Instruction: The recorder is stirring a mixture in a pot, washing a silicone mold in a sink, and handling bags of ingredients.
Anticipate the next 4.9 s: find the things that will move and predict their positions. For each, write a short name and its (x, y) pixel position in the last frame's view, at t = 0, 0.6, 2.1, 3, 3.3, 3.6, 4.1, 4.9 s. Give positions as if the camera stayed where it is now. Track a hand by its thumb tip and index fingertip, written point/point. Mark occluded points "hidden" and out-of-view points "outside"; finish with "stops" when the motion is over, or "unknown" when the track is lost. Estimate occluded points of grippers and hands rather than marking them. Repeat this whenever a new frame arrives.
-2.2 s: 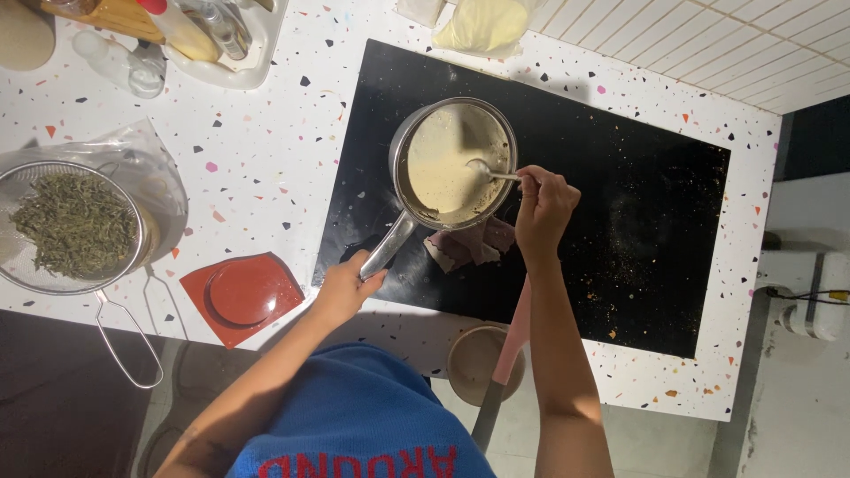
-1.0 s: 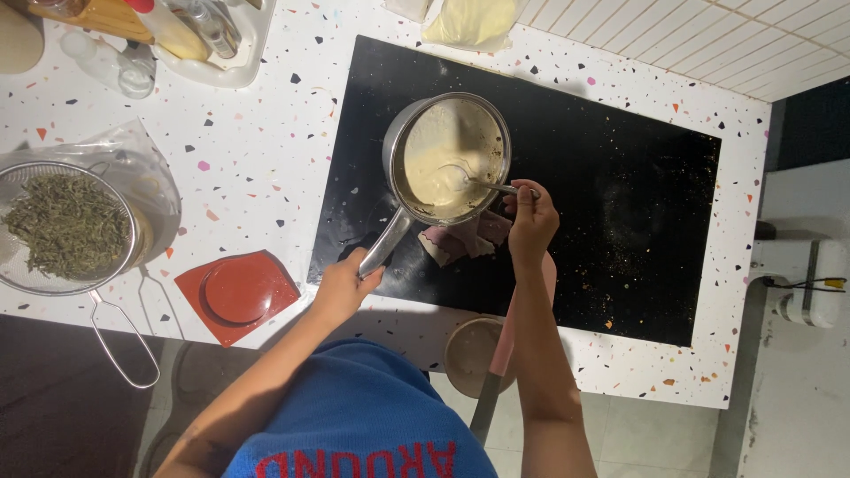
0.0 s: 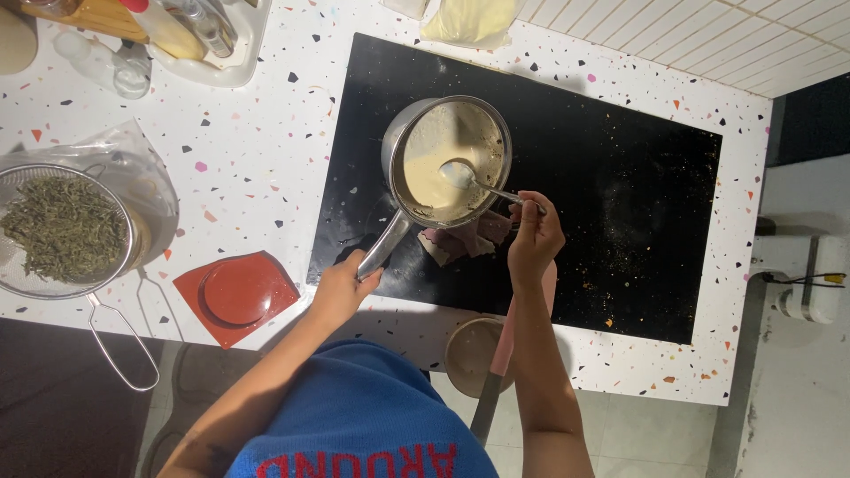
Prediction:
steel saucepan with long handle: (448, 162) (449, 161) (449, 162) (444, 158) (440, 159) (446, 154) (449, 143) (444, 136)
metal spoon: (489, 189) (474, 200) (492, 192) (522, 197) (537, 199) (555, 202) (466, 178) (467, 184)
brown pull-out drawer with wire basket: hidden hidden hidden hidden hidden hidden (89, 355) (40, 361)
left hand: (381, 273)/(368, 266) (381, 275)/(370, 264) (380, 273)/(368, 266) (376, 273)/(366, 265) (375, 272)/(362, 266) (382, 271)/(367, 267) (397, 259)/(388, 257) (166, 350)/(120, 324)
right hand: (531, 201)/(525, 194) (514, 202)/(507, 197) (535, 192)/(526, 190) (800, 457)/(808, 474) (809, 418)/(795, 419) (676, 200)/(652, 208) (503, 171)/(500, 170) (496, 225)/(539, 206)

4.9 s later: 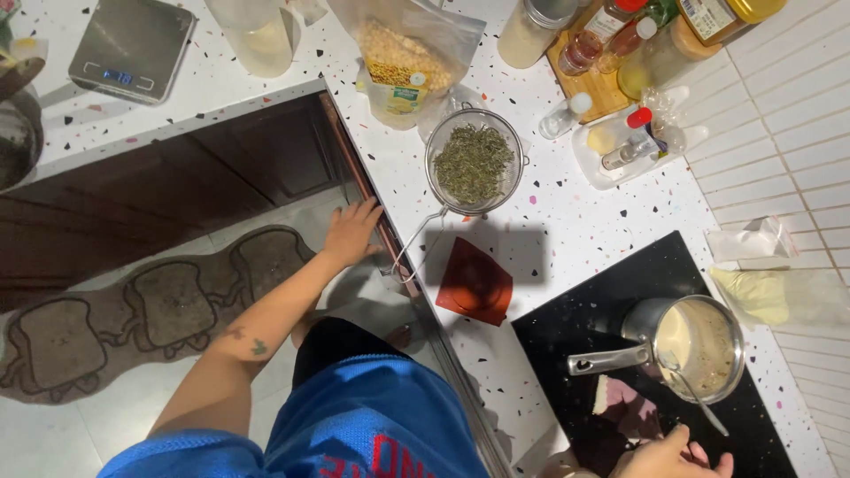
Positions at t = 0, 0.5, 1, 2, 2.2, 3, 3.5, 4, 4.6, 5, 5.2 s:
brown pull-out drawer with wire basket: (364, 193) (354, 174) (323, 197) (331, 209) stops
clear plastic bag of white sugar: hidden hidden (354, 221) (361, 230) (361, 237) (356, 292) (329, 293) (353, 329) (512, 390) (530, 388) (538, 387)
left hand: (379, 251)/(378, 209) (402, 242)/(392, 222) (350, 255)/(340, 249) (350, 241)/(351, 234) (355, 248)/(354, 251) (369, 334)/(366, 325) (340, 363)/(350, 350) (373, 410)/(391, 403) (519, 448)/(537, 441) (558, 461)/(553, 439) (558, 460)/(551, 440)
right hand: (676, 431)/(728, 456) (462, 363)/(485, 359) (372, 334)/(381, 324) (357, 388)/(362, 379) (360, 380)/(364, 371) (360, 354)/(377, 342) (356, 367)/(370, 363) (389, 409)/(397, 402) (517, 445)/(522, 431) (530, 429)/(529, 423) (533, 424)/(526, 414)

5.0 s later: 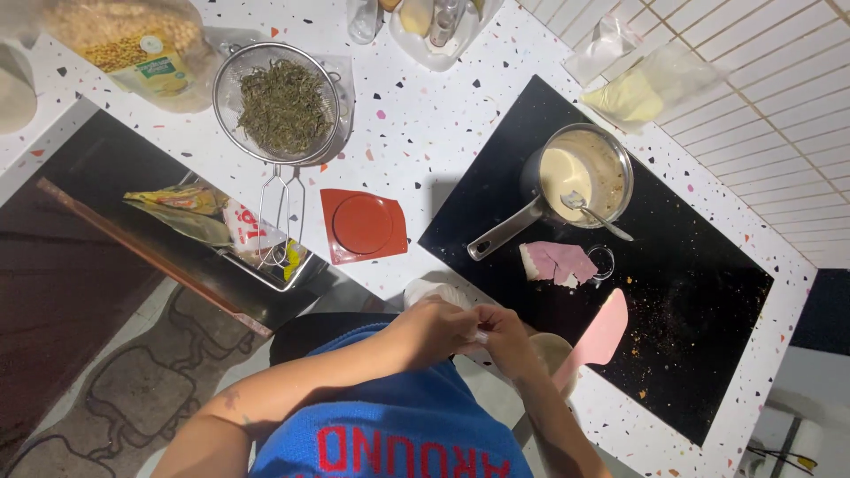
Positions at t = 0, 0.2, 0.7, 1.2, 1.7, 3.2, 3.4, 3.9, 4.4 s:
clear plastic bag of white sugar: (436, 297) (440, 294) (446, 288) (442, 287) (456, 315) (439, 304) (438, 301) (434, 293) (442, 291)
left hand: (478, 348)/(466, 332) (477, 347)/(463, 334) (471, 344)/(474, 319) (462, 335)/(465, 312) (475, 322)/(470, 311) (487, 311)/(473, 307) (487, 300)/(489, 311) (454, 302)/(480, 279) (454, 311)/(461, 312)
right hand: (465, 331)/(462, 326) (463, 325)/(455, 320) (468, 320)/(463, 317) (482, 320)/(475, 321) (526, 331)/(521, 332) (498, 304)/(501, 304) (500, 308)/(504, 305) (492, 308)/(501, 312) (466, 314)/(471, 304)

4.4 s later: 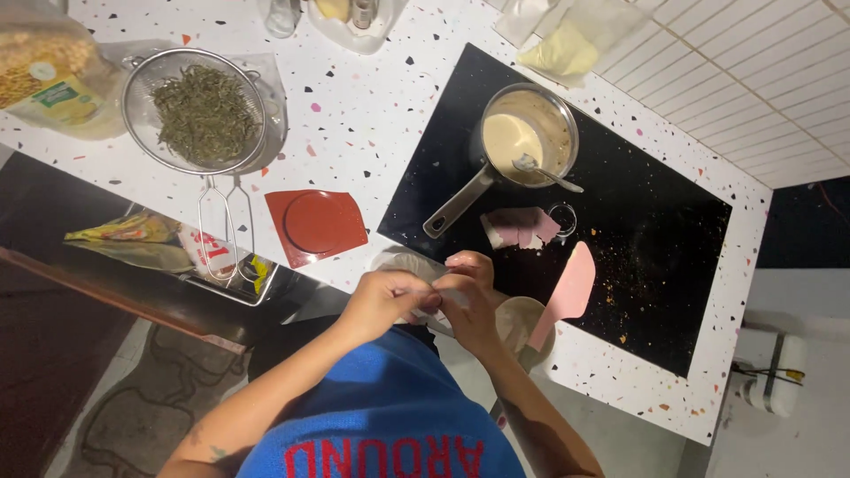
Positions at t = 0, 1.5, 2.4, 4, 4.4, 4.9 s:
steel saucepan with long handle: (527, 135) (527, 135) (527, 135) hidden hidden outside
clear plastic bag of white sugar: (409, 276) (398, 294) (408, 286) outside outside outside
left hand: (426, 295)/(434, 294) (403, 254)/(407, 255) (426, 296)/(416, 255) outside outside outside
right hand: (437, 295)/(439, 284) (409, 293)/(418, 289) (432, 211)/(441, 208) unknown

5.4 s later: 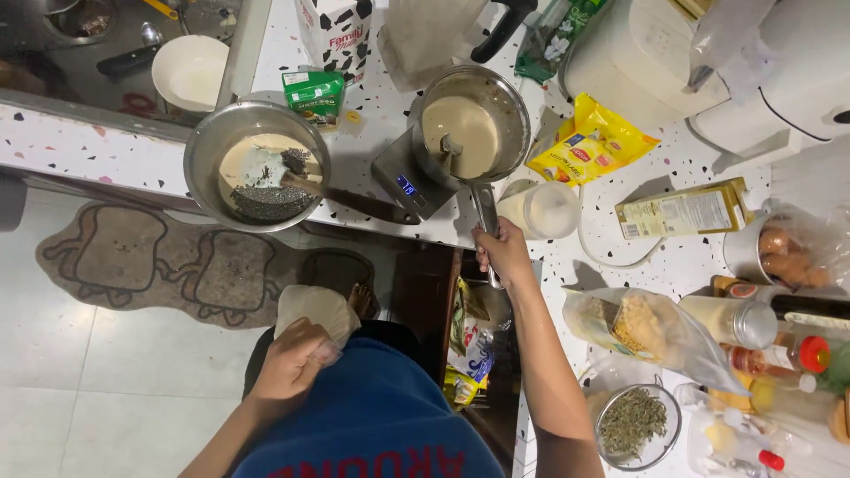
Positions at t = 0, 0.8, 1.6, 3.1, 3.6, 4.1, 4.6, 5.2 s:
steel saucepan with long handle: (471, 126) (449, 130) stops
clear plastic bag of white sugar: (316, 319) (312, 275) (320, 267) (519, 270) (523, 241) (523, 232) stops
left hand: (321, 355)/(322, 355) (330, 311)/(316, 320) (336, 316)/(328, 315) (511, 269)/(515, 237) (515, 223)/(516, 215) (516, 214)/(520, 210) stops
right hand: (474, 234)/(479, 233) (447, 235)/(455, 211) (378, 271)/(373, 261) (581, 212)/(579, 212) (551, 145)/(548, 153) (544, 136)/(547, 147) (537, 132)/(539, 146) (534, 133)/(539, 152)

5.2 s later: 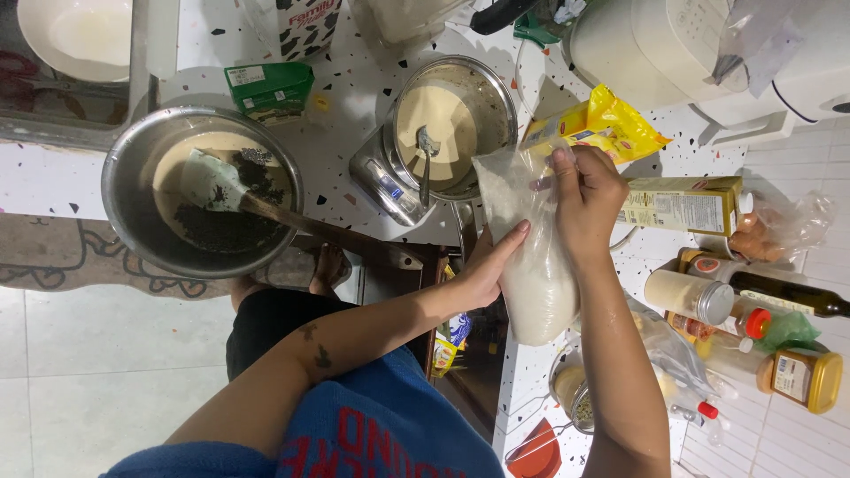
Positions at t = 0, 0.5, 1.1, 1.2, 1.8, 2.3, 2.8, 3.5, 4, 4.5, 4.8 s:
clear plastic bag of white sugar: (533, 252) (532, 252) (533, 252) (533, 253) (533, 254) (533, 254) (531, 250) (540, 252) (562, 329) (520, 381) (532, 384)
left hand: (523, 228)/(526, 215) (523, 227)/(528, 217) (523, 227)/(529, 216) (524, 228)/(528, 217) (522, 226)/(530, 220) (524, 226)/(529, 223) (527, 228)/(527, 217) (545, 244)/(533, 215) (549, 352)/(558, 280) (514, 358)/(526, 351) (483, 415)/(523, 366)
right hand: (560, 151)/(561, 171) (559, 151)/(556, 163) (560, 151)/(562, 167) (558, 151)/(561, 165) (554, 151)/(551, 166) (557, 151)/(555, 164) (572, 158)/(563, 166) (621, 197)/(604, 199) (642, 368)/(622, 359) (533, 389)/(532, 384) (531, 403)/(535, 393)

